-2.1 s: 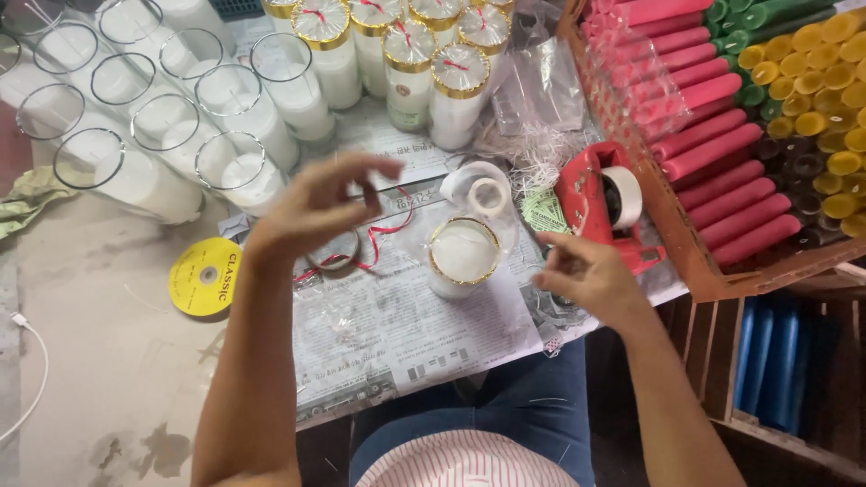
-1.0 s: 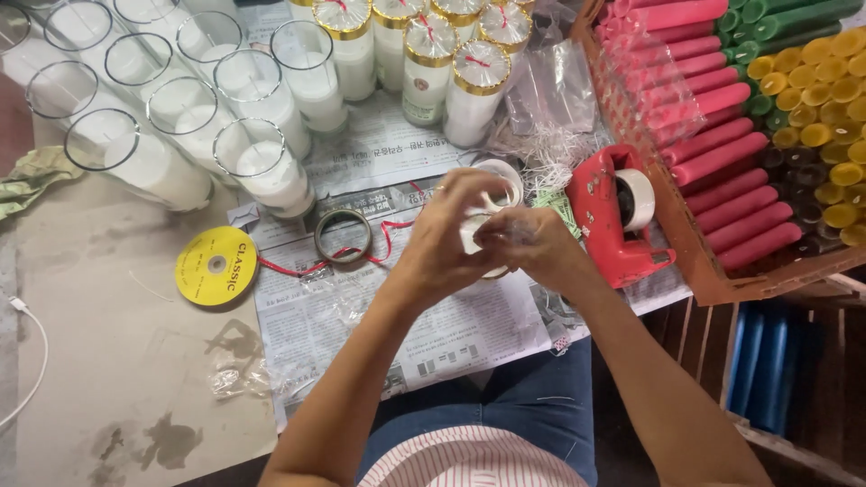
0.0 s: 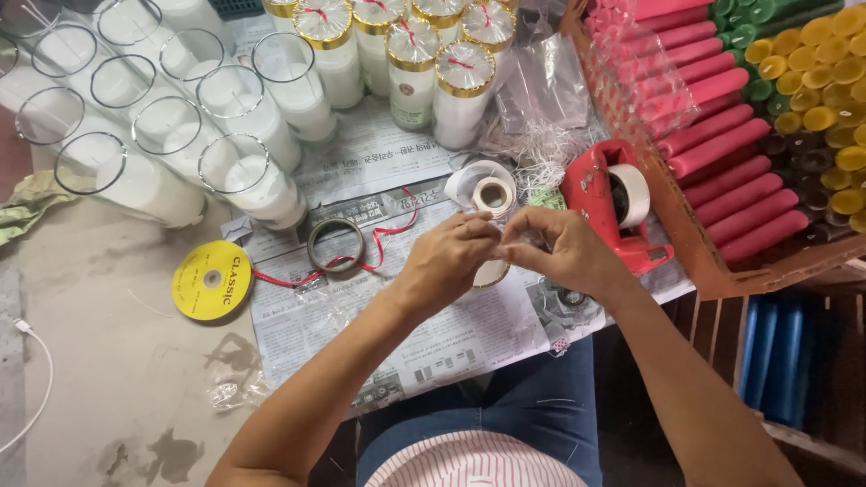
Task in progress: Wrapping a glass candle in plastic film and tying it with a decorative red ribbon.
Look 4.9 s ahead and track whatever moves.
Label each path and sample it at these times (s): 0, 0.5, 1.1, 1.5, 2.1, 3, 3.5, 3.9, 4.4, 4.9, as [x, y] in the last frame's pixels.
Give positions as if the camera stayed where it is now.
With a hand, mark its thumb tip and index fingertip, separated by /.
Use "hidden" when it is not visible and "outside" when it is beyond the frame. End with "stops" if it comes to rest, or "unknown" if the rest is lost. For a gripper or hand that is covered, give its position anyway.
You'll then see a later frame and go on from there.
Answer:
gold-rimmed white glass candle in clear plastic film: [484, 268] [483, 268] [487, 265] [488, 270] [485, 271] [581, 291] [593, 410] [483, 281] [474, 261] [493, 262]
short white string: hidden hidden hidden hidden hidden hidden [566, 310] [492, 253] [470, 227] [499, 287]
left hand: [500, 249]/[496, 253] [499, 247]/[495, 255] [495, 243]/[486, 253] [493, 238]/[488, 252] [493, 240]/[485, 251] [582, 280]/[574, 282] [591, 371]/[596, 380] [487, 262]/[485, 272] [469, 241]/[477, 249] [502, 241]/[501, 252]
right hand: [504, 246]/[505, 244] [509, 216]/[507, 242] [495, 231]/[494, 229] [512, 236]/[505, 234] [504, 229]/[499, 228] [500, 310]/[498, 324] [570, 308]/[545, 305] [499, 249]/[493, 253] [491, 207]/[492, 213] [520, 303]/[514, 304]

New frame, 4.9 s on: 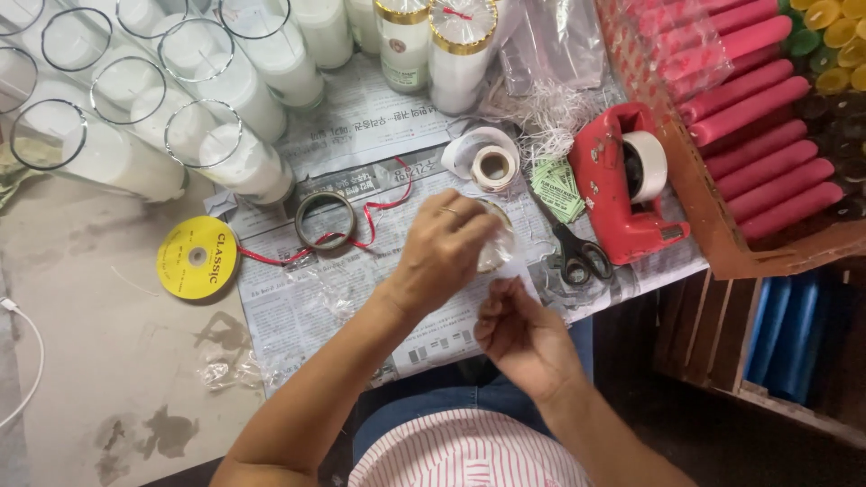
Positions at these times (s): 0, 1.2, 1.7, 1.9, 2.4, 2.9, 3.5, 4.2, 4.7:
gold-rimmed white glass candle in clear plastic film: [490, 243] [578, 421] [482, 235] [505, 228] [487, 242] [508, 239] [489, 234] stops
short white string: [498, 268] [598, 305] [512, 244] [515, 247] [521, 252] [492, 247] [457, 240] [470, 197] [465, 195]
left hand: [500, 220]/[500, 232] [588, 381]/[630, 380] [471, 217]/[486, 223] [500, 211]/[503, 218] [485, 220]/[488, 216] [506, 205]/[500, 201] [479, 214]/[471, 216] [475, 219]/[478, 216] [471, 207]/[468, 211]
right hand: [521, 283]/[515, 284] [648, 253]/[631, 279] [532, 248]/[525, 267] [529, 267]/[514, 283] [547, 258]/[532, 275] [481, 289]/[478, 296] [445, 276]/[453, 284] [466, 179]/[479, 181] [466, 191]/[470, 188]

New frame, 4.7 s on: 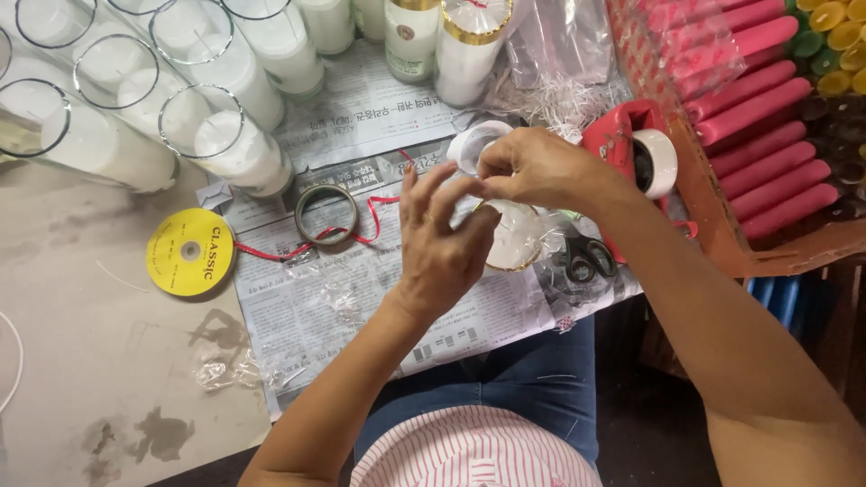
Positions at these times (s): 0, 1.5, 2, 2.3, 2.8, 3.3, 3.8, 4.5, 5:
black-handled scissors: [582, 252] [582, 252] [582, 252] [582, 252] [582, 252] [575, 255] [583, 301] [577, 336] [571, 381]
short white string: [483, 199] [518, 216] [525, 232] [521, 230] [510, 246] [510, 246] [506, 218] [498, 253] [504, 257]
left hand: [492, 212]/[489, 216] [504, 259]/[491, 274] [503, 249]/[499, 251] [504, 249]/[501, 248] [496, 288]/[469, 190] [521, 287]/[451, 203] [486, 176]/[491, 174] [492, 281]/[494, 278] [487, 271]/[492, 266]
right hand: [484, 195]/[486, 192] [530, 168]/[539, 174] [538, 150]/[541, 168] [524, 153]/[529, 167] [586, 246]/[592, 237] [593, 266]/[594, 245] [601, 306]/[577, 272] [597, 358]/[558, 308] [604, 414]/[549, 346]

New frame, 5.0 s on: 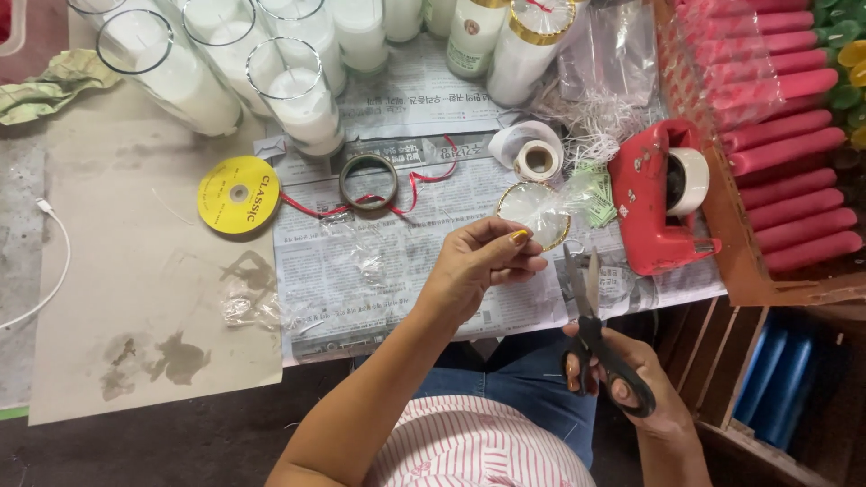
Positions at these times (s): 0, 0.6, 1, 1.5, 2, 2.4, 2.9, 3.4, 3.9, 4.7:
black-handled scissors: [593, 338] [545, 270] [539, 260] [618, 305] [591, 268] [581, 267] stops
left hand: [522, 236]/[527, 235] [513, 231]/[521, 228] [513, 233]/[520, 233] [535, 356]/[555, 320] [477, 311]/[482, 290] [478, 268]/[464, 230] [478, 268]/[464, 235] [480, 268]/[465, 237] [490, 272]/[467, 235] [493, 276]/[457, 223]
right hand: [616, 384]/[567, 325] [580, 296]/[540, 291] [567, 287]/[535, 280] [609, 333]/[615, 293] [599, 293]/[597, 257] [588, 288]/[592, 247] stops

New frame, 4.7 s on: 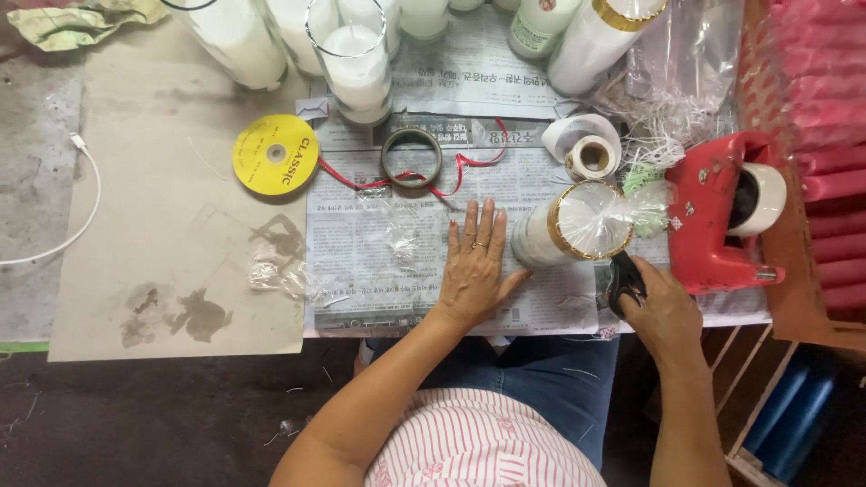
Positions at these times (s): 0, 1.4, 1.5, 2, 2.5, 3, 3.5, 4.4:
right hand: [622, 296]/[633, 255] [622, 296]/[633, 255] [623, 297]/[634, 255] [623, 298]/[634, 256] [621, 297]/[634, 255] [626, 308]/[645, 271] [546, 372]/[547, 353] [564, 388]/[567, 371]

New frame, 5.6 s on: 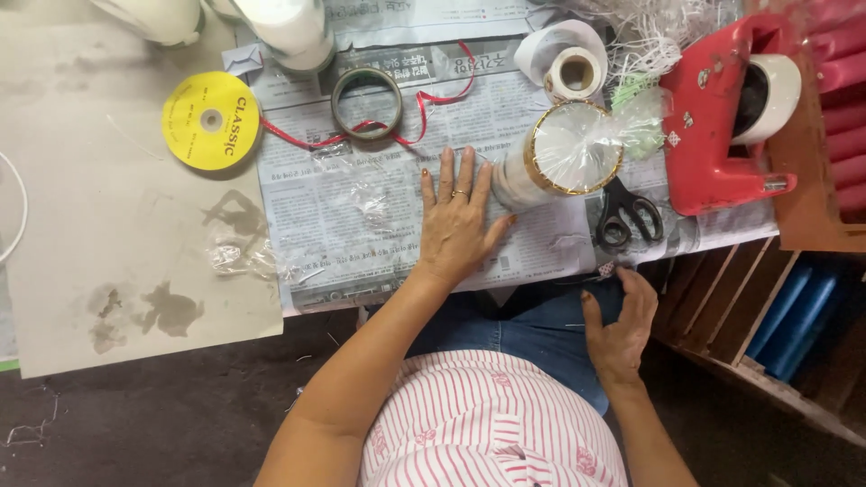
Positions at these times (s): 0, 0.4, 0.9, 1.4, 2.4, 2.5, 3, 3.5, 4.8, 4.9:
left hand: [514, 217]/[487, 164] [514, 218]/[486, 165] [514, 217]/[486, 164] [514, 217]/[486, 165] [495, 259]/[473, 209] [494, 259]/[472, 210] [507, 278]/[477, 209] [508, 285]/[481, 207] [454, 170]/[432, 116] [435, 127]/[427, 85]
right hand: [586, 292]/[619, 268] [587, 290]/[619, 268] [586, 291]/[618, 268] [586, 291]/[619, 268] [589, 289]/[621, 267] [588, 289]/[621, 267] [566, 286]/[596, 261] [508, 278]/[524, 240] [544, 290]/[554, 261] [552, 296]/[559, 271]

